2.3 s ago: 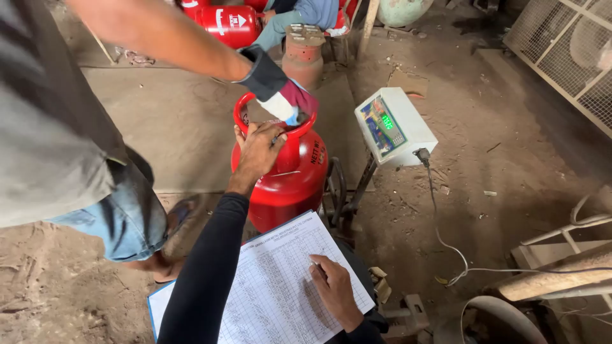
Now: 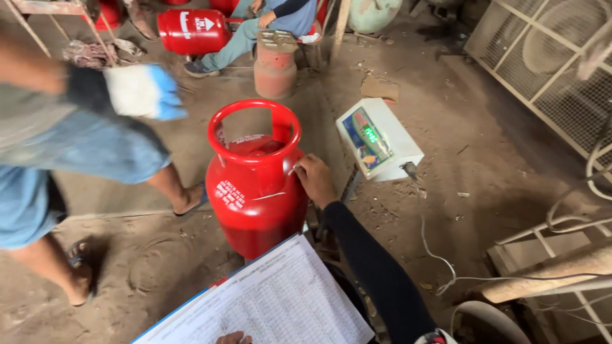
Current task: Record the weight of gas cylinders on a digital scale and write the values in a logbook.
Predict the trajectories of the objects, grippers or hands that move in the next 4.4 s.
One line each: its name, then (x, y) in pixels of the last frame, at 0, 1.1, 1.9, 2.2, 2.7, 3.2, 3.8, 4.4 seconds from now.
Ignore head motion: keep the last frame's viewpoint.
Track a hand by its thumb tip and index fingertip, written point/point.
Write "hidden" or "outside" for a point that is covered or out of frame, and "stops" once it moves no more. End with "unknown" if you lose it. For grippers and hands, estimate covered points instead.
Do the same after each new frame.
blue-covered logbook: (263, 311) (263, 311) (252, 328) (254, 328) (255, 325) (255, 324) (256, 323) (257, 328)
left hand: (250, 341)/(243, 338) (261, 341)/(278, 338) (280, 342)/(264, 302) outside/(258, 296) outside/(258, 295) outside/(258, 294) outside/(257, 295) (290, 329)/(292, 320)
right hand: (297, 166)/(298, 165) outside outside outside outside outside outside outside/(280, 330)

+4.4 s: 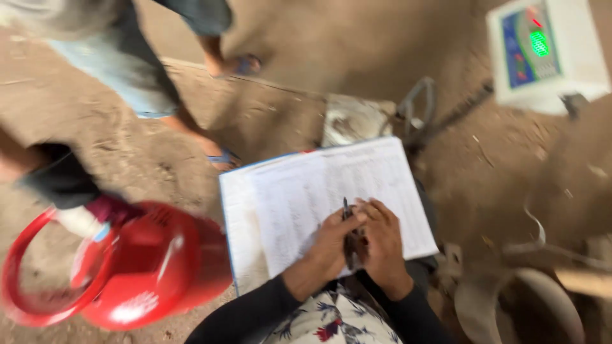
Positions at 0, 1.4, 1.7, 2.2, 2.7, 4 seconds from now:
black pen: (348, 229) (378, 13) (407, 21) (395, 21) (306, 185) (324, 194)
red gas cylinder: (139, 266) (380, 66) (389, 68) (394, 73) (377, 72) (377, 72)
left hand: (361, 217)/(365, 211) (394, 14)/(387, 2) (422, 21)/(416, 14) (412, 24)/(411, 8) (319, 176)/(328, 177) (341, 189)/(342, 188)
right hand: (353, 234)/(358, 213) (376, 194)/(377, 196) (376, 194)/(375, 196) (375, 196)/(375, 187) (382, 199)/(380, 188) (432, 69)/(433, 69)

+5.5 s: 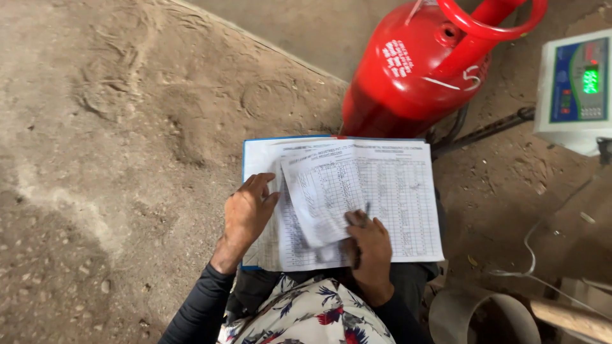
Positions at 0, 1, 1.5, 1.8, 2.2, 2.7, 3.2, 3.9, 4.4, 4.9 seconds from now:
black pen: (361, 229) (386, 227) (389, 227) (392, 225) (393, 227) (408, 227) (369, 200) (384, 174) (386, 180) (385, 180)
blue-covered logbook: (341, 204) (345, 198) (348, 195) (349, 194) (352, 193) (354, 196) (362, 197) stops
left hand: (276, 196)/(271, 179) (359, 195)/(361, 159) (361, 195)/(362, 161) (362, 194)/(363, 160) (361, 194)/(363, 160) (360, 194)/(362, 160) (388, 198)/(395, 193) (390, 177)/(392, 172) (395, 183)/(394, 174) (395, 185)/(390, 177)
right hand: (339, 238)/(346, 226) (379, 216)/(379, 218) (384, 216)/(382, 221) (384, 215)/(384, 220) (385, 215)/(384, 220) (401, 218)/(397, 219) (376, 217)/(394, 199) (402, 167)/(399, 168) (395, 168)/(392, 169) (391, 167)/(389, 167)

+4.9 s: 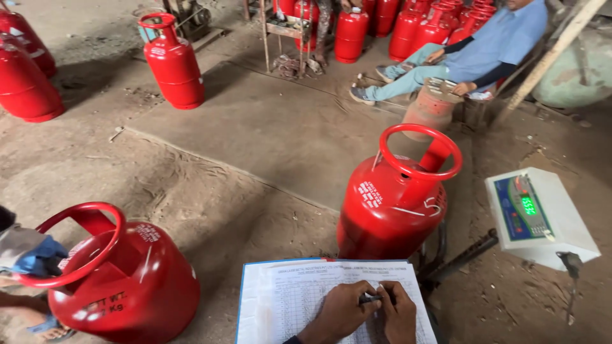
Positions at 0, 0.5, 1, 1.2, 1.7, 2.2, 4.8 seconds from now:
left hand: (378, 303)/(373, 295) (379, 306)/(373, 298) (380, 305)/(377, 295) (380, 305)/(378, 295) (381, 306)/(378, 295) (378, 307)/(375, 298) (379, 317)/(372, 305)

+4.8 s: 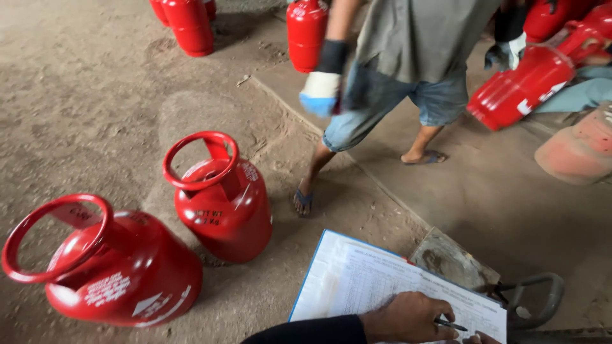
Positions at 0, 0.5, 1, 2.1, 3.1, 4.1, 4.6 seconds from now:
black pen: (450, 325) (451, 320) (443, 308) (539, 187) (441, 228) (408, 282) (401, 289)
white chalk piece: hidden (473, 334) (462, 327) hidden hidden (534, 302) (556, 230)
red gas cylinder: (222, 205) (222, 205) (222, 205) (511, 232) (491, 216) stops
left hand: (454, 337)/(449, 321) (454, 332)/(448, 318) (451, 318)/(445, 308) (550, 193)/(541, 182) (463, 229)/(463, 242) (422, 287)/(423, 292) (417, 290)/(415, 294)

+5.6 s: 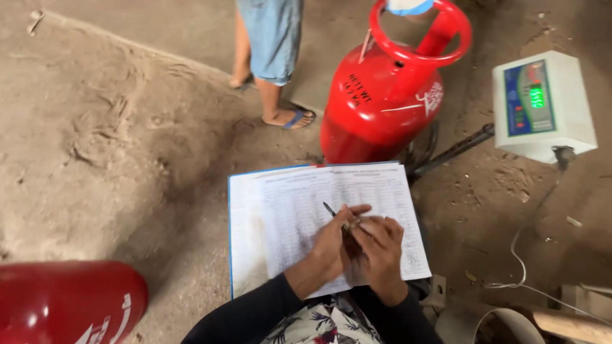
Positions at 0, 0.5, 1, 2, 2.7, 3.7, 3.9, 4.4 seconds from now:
black pen: (338, 219) (364, 269) (375, 269) (375, 282) (388, 274) (356, 207) (361, 212) (362, 215)
white chalk piece: (355, 222) hidden hidden hidden hidden (374, 205) stops
left hand: (344, 207)/(368, 209) (338, 250)/(347, 254) (339, 218)/(335, 186) (339, 221)/(335, 188) (340, 224)/(334, 201) (369, 208)/(366, 208) (372, 215)/(368, 210) (372, 222)/(367, 213)
right hand: (352, 235)/(353, 226) (356, 270)/(359, 253) (367, 260)/(370, 259) (368, 271)/(370, 273) (389, 273)/(386, 275) (377, 206)/(375, 203) stops

